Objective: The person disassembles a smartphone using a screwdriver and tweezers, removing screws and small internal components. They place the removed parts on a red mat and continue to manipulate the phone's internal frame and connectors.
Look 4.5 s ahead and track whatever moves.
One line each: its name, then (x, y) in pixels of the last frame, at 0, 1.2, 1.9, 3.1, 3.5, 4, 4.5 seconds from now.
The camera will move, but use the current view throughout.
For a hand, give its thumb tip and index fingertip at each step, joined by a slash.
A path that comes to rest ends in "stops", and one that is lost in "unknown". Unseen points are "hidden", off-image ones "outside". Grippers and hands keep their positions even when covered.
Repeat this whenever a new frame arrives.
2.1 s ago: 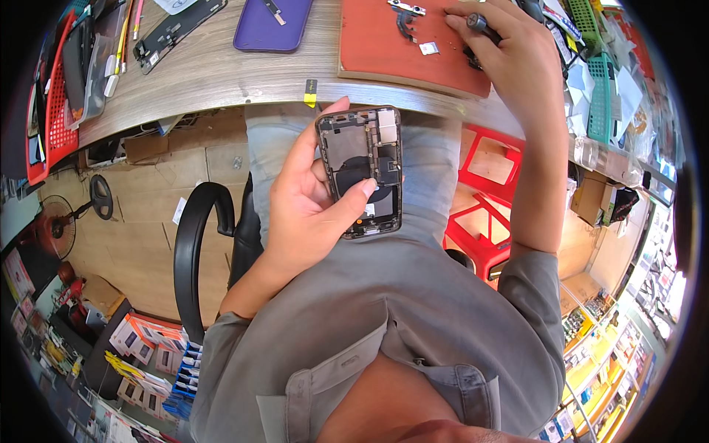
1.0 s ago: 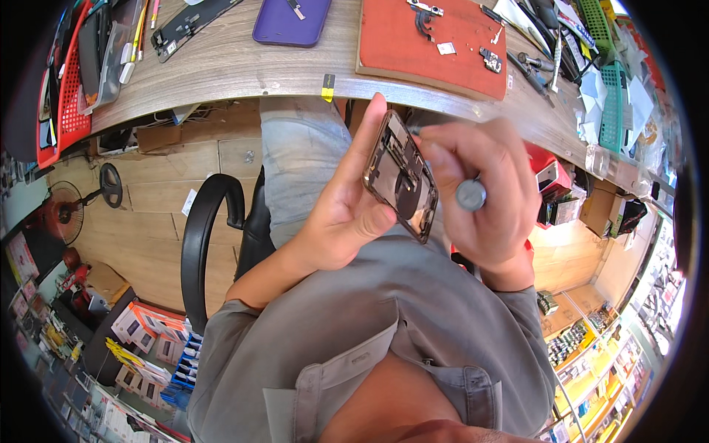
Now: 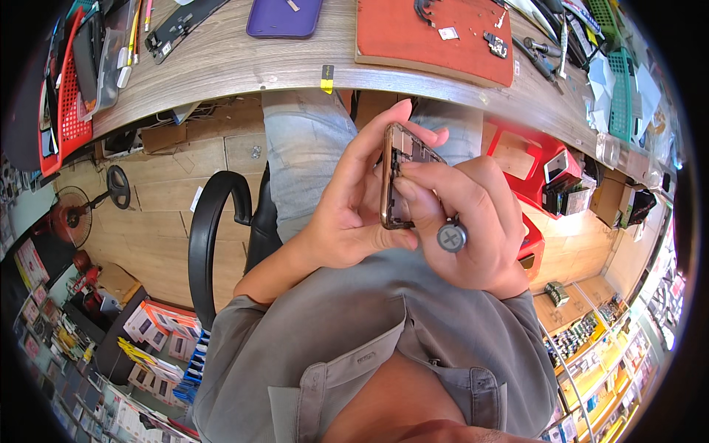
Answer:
opened smartphone chassis: (403, 175) (405, 183) (403, 178) hidden (410, 183) stops
gray Phillips screwdriver: (451, 236) (456, 236) (440, 233) (454, 249) (457, 255) stops
left hand: (415, 268)/(393, 93) (408, 267)/(399, 98) (413, 257)/(403, 106) unknown
right hand: (407, 184)/(417, 164) (405, 189)/(417, 173) (427, 172)/(419, 151) (423, 188)/(423, 164) stops

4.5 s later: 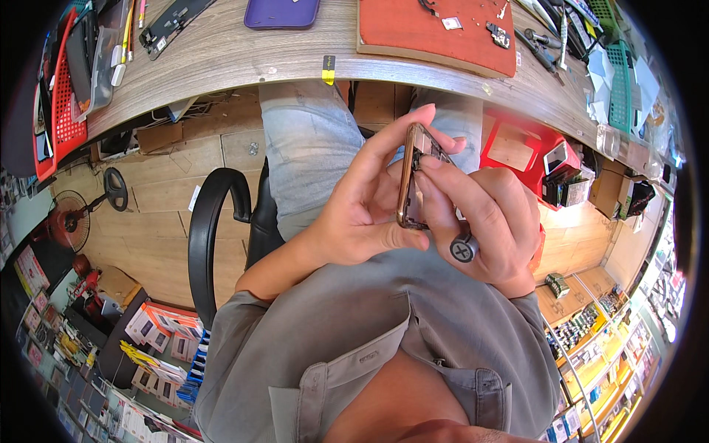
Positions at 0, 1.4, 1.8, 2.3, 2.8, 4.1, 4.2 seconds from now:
opened smartphone chassis: (420, 177) (422, 186) (419, 192) (416, 194) (419, 188) (404, 190) (403, 192)
gray Phillips screwdriver: (463, 248) (463, 260) (470, 263) (469, 264) (495, 210) (451, 238) (450, 239)
left hand: (424, 260)/(421, 103) (422, 267)/(427, 109) (420, 270)/(427, 110) (410, 275)/(427, 118) (404, 247)/(405, 116) (397, 171)/(421, 139) (398, 170)/(420, 141)
right hand: (429, 185)/(433, 157) (425, 197)/(438, 174) (423, 204)/(439, 176) (422, 203)/(433, 180) (417, 176)/(446, 156) (439, 189)/(422, 148) (440, 191)/(421, 150)

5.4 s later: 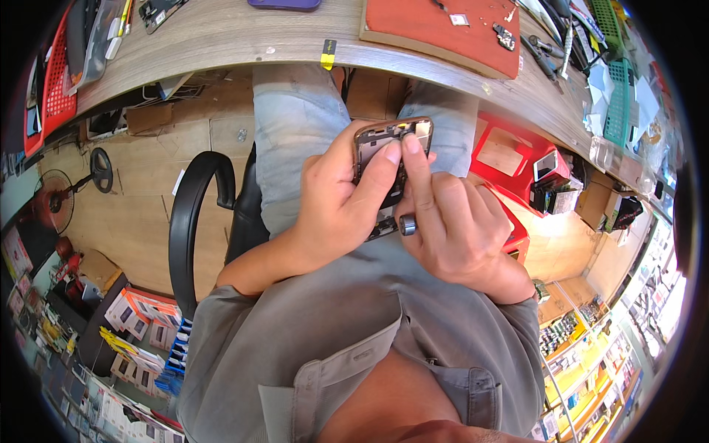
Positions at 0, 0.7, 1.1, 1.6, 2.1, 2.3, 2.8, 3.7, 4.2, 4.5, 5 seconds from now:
opened smartphone chassis: (390, 175) (384, 167) (410, 131) (421, 121) (412, 123) (413, 123) (415, 122) (423, 118) stops
gray Phillips screwdriver: (409, 225) (527, 168) (596, 98) (578, 36) (556, 34) (544, 30) (534, 21) stops
silver tape-wrapped screwdriver: (567, 47) (567, 47) (567, 47) (567, 47) (567, 47) (567, 47) (563, 41) (548, 52) (538, 48) (540, 49) outside
left hand: (389, 144)/(404, 138) (385, 118)/(403, 113) (413, 82)/(428, 85) (421, 69)/(435, 71) (413, 76)/(423, 75) (412, 76)/(420, 76) (417, 74)/(426, 77) (423, 70)/(436, 67) stops
right hand: (432, 190)/(415, 142) (492, 162)/(505, 109) (630, 88)/(606, 59) (578, 38)/(592, 32) (547, 46)/(545, 35) (539, 41)/(538, 28) (557, 50)/(567, 57) (565, 63)/(568, 61) (554, 58)/(557, 56) (561, 61)/(564, 58) (535, 19)/outside

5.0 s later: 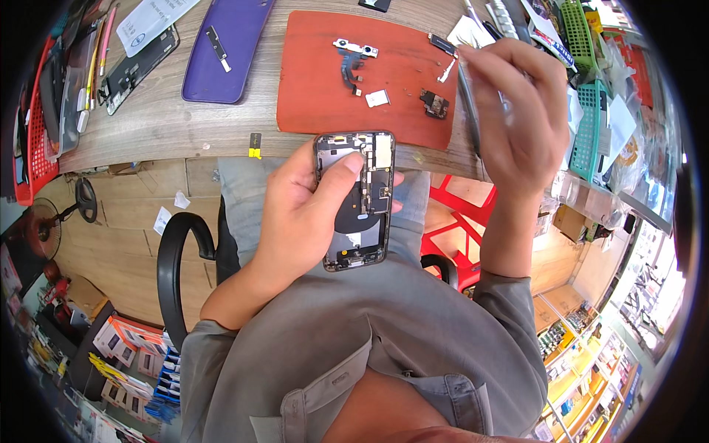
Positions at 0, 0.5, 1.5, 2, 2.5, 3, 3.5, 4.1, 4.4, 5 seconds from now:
opened smartphone chassis: (354, 200) (357, 200) (371, 207) (375, 206) (379, 203) (373, 210) (372, 212) (370, 203) (367, 185) (361, 176)
silver tape-wrapped screwdriver: (501, 19) (438, 16) (377, 96) (369, 99) (386, 91) (458, 197) (450, 200) (430, 209) (409, 201) (378, 191)
left hand: (354, 154)/(372, 146) (358, 154)/(377, 147) (377, 171)/(390, 162) (376, 164)/(391, 153) (379, 161)/(396, 147) (374, 169)/(386, 165) (370, 172)/(386, 158) (365, 171)/(375, 157) (354, 159)/(364, 145) (352, 153)/(360, 144)
right hand: (481, 75)/(477, 52) (439, 82)/(435, 67) (422, 163)/(402, 151) (420, 151)/(400, 144) (426, 157)/(415, 147) (548, 226)/(577, 190) (526, 215)/(557, 198) (484, 222)/(526, 209) (444, 206)/(477, 209) (434, 210)/(444, 213)

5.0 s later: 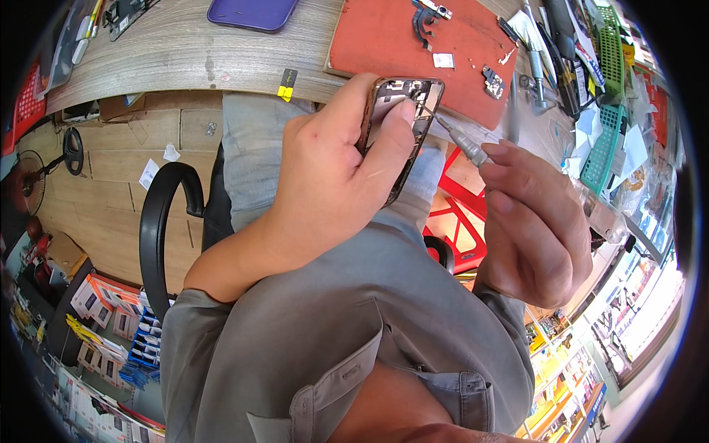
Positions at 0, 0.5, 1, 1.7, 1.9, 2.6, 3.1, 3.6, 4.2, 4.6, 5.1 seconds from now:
silver tape-wrapped screwdriver: (474, 152) (494, 141) (474, 144) (481, 148) (482, 147) (490, 150) (501, 156) (501, 149) stops
left hand: (395, 112)/(402, 104) (397, 106)/(404, 100) (394, 105)/(402, 98) (395, 106)/(402, 96) (394, 105)/(402, 94) (397, 107)/(404, 93) (397, 107)/(404, 96) (397, 104)/(408, 95) (407, 100)/(398, 104) (406, 100)/(401, 103) (399, 95)/(412, 91)
right hand: (481, 189)/(506, 194) (497, 164)/(533, 152) (481, 174)/(512, 179) (488, 162)/(525, 159) (492, 158)/(529, 153) (496, 167)/(538, 139) (491, 156)/(548, 116) (488, 161)/(538, 131) (489, 166)/(537, 132) (489, 148)/(539, 113) (476, 142)/(538, 101)

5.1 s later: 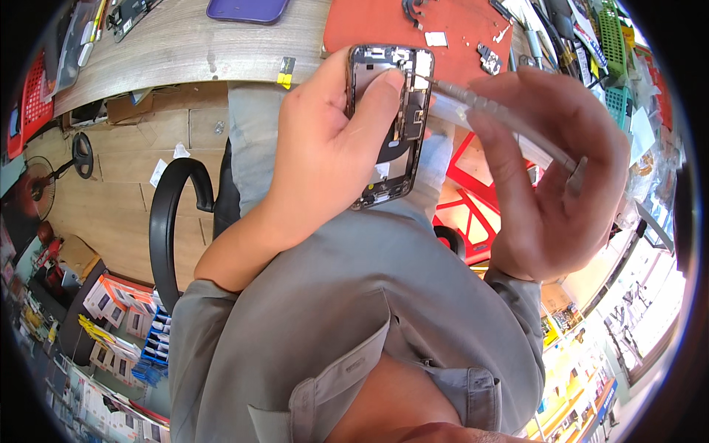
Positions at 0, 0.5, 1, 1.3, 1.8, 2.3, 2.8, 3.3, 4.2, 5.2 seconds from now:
opened smartphone chassis: (388, 125) (375, 123) (371, 87) (370, 85) (358, 82) (296, 62) (262, 72) (268, 80) (309, 113) (325, 117)
silver tape-wrapped screwdriver: (502, 115) (564, 142) (530, 113) (529, 112) (518, 111) (567, 114) (592, 91) (576, 46) (593, 57) outside
left hand: (396, 75)/(409, 72) (365, 48)/(404, 47) (377, 132)/(376, 7) (376, 145)/(379, 5) (365, 165)/(365, 6) (317, 142)/(280, 1) (288, 142)/(239, 19) (290, 149)/(254, 23) (324, 108)/(323, 67) (334, 97)/(341, 65)
right hand: (474, 116)/(531, 68) (577, 158)/(611, 143) (434, 179)/(460, 152) (418, 183)/(448, 152) (410, 183)/(440, 154) (473, 144)/(506, 126) (505, 107)/(527, 92) (479, 74)/(491, 55) (503, 76)/(521, 54) (454, 56)/(467, 45)

